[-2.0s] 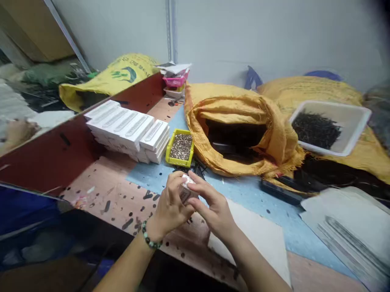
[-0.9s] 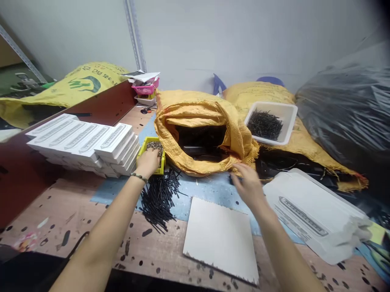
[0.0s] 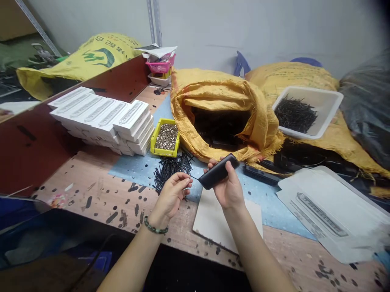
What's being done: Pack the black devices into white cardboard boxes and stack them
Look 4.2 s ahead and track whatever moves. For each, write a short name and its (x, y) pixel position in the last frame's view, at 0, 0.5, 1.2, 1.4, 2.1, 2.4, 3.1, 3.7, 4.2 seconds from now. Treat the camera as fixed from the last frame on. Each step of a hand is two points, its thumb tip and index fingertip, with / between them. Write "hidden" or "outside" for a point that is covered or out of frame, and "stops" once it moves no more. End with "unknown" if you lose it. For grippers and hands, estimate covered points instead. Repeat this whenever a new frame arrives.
white cardboard box: (321, 215) (321, 215) (321, 215) (321, 215) (329, 205) (315, 201) (211, 227) (214, 206) (208, 196)
black oblong device: (218, 172) (222, 190) (230, 191) (237, 194) (244, 177) stops
left hand: (192, 179)/(188, 177) (193, 189)/(190, 186) (203, 189)/(199, 190) (208, 192)/(205, 196) (195, 189)/(194, 184) (218, 200)/(217, 194) (236, 245)/(232, 223) (220, 215)/(215, 180) (214, 203)/(214, 188)
right hand: (228, 160)/(222, 160) (228, 199)/(230, 189) (235, 180)/(240, 181) (238, 184)/(245, 185) (284, 197)/(302, 187) (325, 206)/(324, 205) (244, 196)/(237, 192) (224, 183)/(214, 176) (213, 203)/(211, 197)

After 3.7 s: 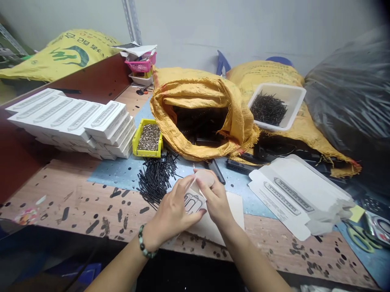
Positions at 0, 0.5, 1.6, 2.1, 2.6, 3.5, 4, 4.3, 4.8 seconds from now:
white cardboard box: (192, 201) (184, 193) (152, 184) (140, 183) (159, 191) (167, 168) (29, 95) (33, 101) (33, 101)
black oblong device: (216, 171) (216, 171) (163, 173) (160, 179) (157, 185) hidden hidden hidden hidden
left hand: (199, 210)/(193, 177) (193, 199)/(190, 184) (154, 187)/(154, 175) (138, 188)/(140, 175) (166, 205)/(157, 172) (160, 178)/(155, 157) (55, 96)/(30, 83) (167, 171)/(168, 158) (155, 136)/(153, 135)
right hand: (201, 178)/(193, 172) (190, 199)/(187, 193) (172, 174)/(173, 163) (181, 172)/(179, 174) (170, 174)/(172, 154) (196, 158)/(196, 143) unknown

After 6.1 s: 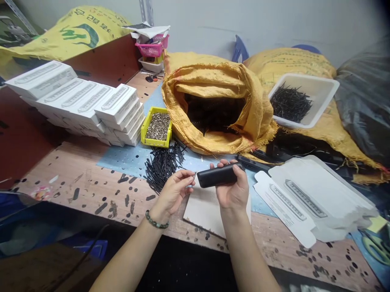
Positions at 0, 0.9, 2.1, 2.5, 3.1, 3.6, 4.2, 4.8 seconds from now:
white cardboard box: (285, 206) (285, 206) (285, 206) (285, 206) (285, 206) (279, 204) (236, 237) (211, 250)
black oblong device: (218, 176) (210, 183) (230, 188) (231, 194) (226, 170) stops
left hand: (196, 179)/(193, 174) (181, 179)/(178, 178) (203, 186)/(201, 189) (184, 179)/(184, 171) (195, 189)/(196, 183) (208, 201)/(210, 195) (228, 215)/(226, 194) (214, 223)/(217, 211)
right hand: (233, 165)/(234, 164) (213, 192)/(216, 182) (232, 178)/(240, 179) (224, 192)/(232, 190) (279, 205)/(292, 191) (274, 215)/(276, 202) (220, 211)/(222, 188) (211, 189)/(196, 183)

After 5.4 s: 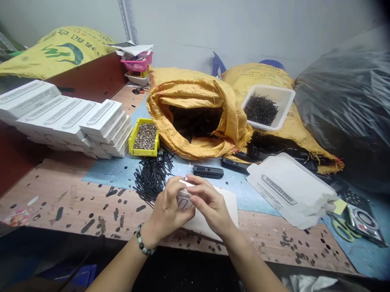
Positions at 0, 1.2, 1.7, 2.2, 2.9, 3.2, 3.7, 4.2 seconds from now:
white cardboard box: (185, 197) (141, 180) (143, 183) (154, 191) (157, 175) (95, 121) (45, 102) (45, 102)
black oblong device: (208, 172) (150, 175) (155, 179) (160, 184) hidden hidden hidden hidden
thin black stick: hidden (172, 174) (166, 166) hidden hidden hidden hidden hidden
left hand: (190, 202)/(188, 186) (147, 188)/(145, 170) (143, 193)/(145, 175) (162, 202)/(154, 176) (163, 183)/(156, 164) (98, 135)/(75, 113) (146, 137)/(149, 133) (150, 136)/(149, 138)
right hand: (188, 199)/(185, 193) (172, 171)/(168, 164) (167, 165)/(164, 163) (159, 176)/(159, 166) (167, 175)/(163, 165) (188, 136)/(185, 133) (183, 132)/(178, 129) (202, 142)/(205, 136)

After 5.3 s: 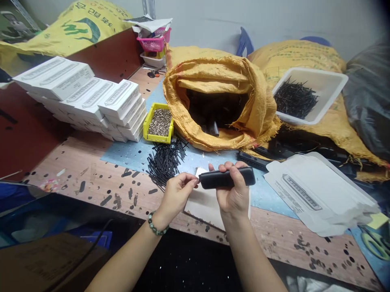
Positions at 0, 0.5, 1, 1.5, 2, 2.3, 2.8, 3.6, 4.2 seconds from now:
white cardboard box: (303, 192) (303, 192) (303, 188) (213, 176) (210, 214) (207, 226) (211, 192) (176, 184) (170, 165)
black oblong device: (227, 178) (266, 200) (226, 160) (226, 160) (226, 160) (226, 160) (226, 160) (205, 151) (196, 148)
left hand: (198, 180)/(199, 182) (194, 179)/(197, 171) (190, 181)/(192, 174) (227, 185)/(225, 167) (226, 227)/(225, 212) (219, 210)/(221, 203) (206, 195)/(212, 175) (195, 187)/(175, 146) (169, 170)/(169, 158)
right hand: (232, 167)/(237, 169) (236, 186)/(248, 183) (284, 188)/(308, 180) (233, 204)/(227, 189) (245, 183)/(241, 171) (219, 183)/(202, 178) (218, 185)/(212, 174) (215, 153)/(209, 152) (203, 151)/(211, 130)

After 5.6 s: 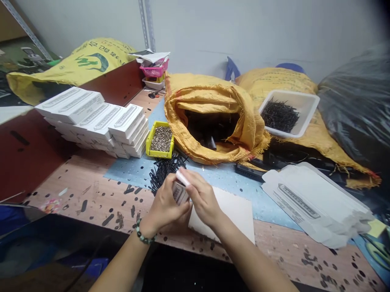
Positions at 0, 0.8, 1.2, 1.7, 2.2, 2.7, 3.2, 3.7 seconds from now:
white cardboard box: (181, 190) (176, 161) (101, 103) (91, 113) stops
black oblong device: hidden hidden (213, 142) (225, 159) (218, 190) (210, 192) (226, 192) (229, 194)
left hand: (186, 198)/(182, 178) (177, 166)/(174, 145) (115, 107)/(107, 95) (168, 140)/(169, 141) (183, 176)/(182, 174) (191, 193)/(188, 191) (199, 192)/(196, 193) (205, 194)/(203, 196)
right hand: (183, 183)/(177, 174) (190, 160)/(180, 149) (206, 144)/(213, 141) (228, 161)/(229, 154) (216, 184)/(218, 181) (212, 199)/(215, 190) (233, 183)/(235, 182) (233, 187)/(239, 187)

